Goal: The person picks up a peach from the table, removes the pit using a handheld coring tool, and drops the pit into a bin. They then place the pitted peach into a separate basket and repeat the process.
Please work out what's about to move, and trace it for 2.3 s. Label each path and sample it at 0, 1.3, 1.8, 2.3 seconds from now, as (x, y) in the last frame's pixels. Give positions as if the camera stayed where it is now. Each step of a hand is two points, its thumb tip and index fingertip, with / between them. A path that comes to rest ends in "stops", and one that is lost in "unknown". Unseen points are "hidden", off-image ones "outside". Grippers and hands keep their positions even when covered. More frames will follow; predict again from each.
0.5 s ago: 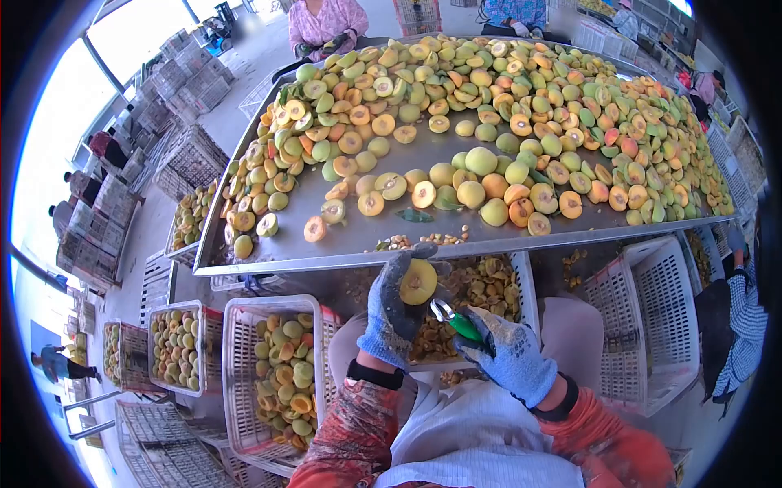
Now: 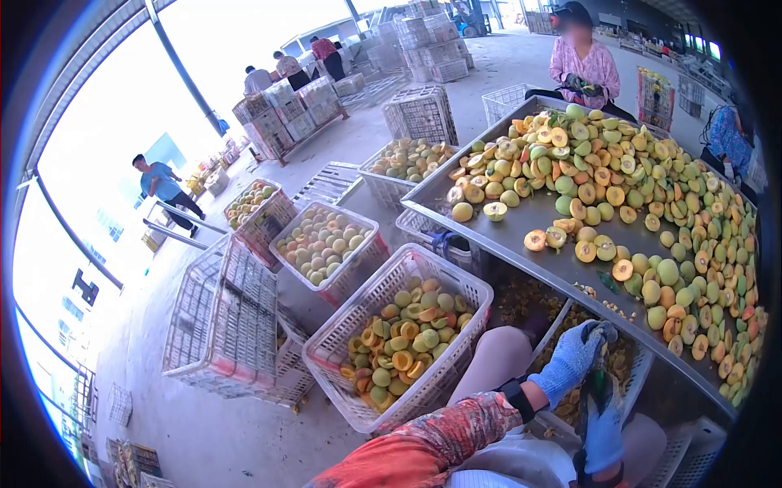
green-handled coring tool: (599, 381) (617, 395) hidden hidden
left hand: (602, 334)/(607, 331) (496, 241)/(498, 243) (597, 252)/(599, 232) unknown
right hand: (588, 396)/(603, 374) (620, 397)/(606, 400) (627, 395)/(616, 403) unknown

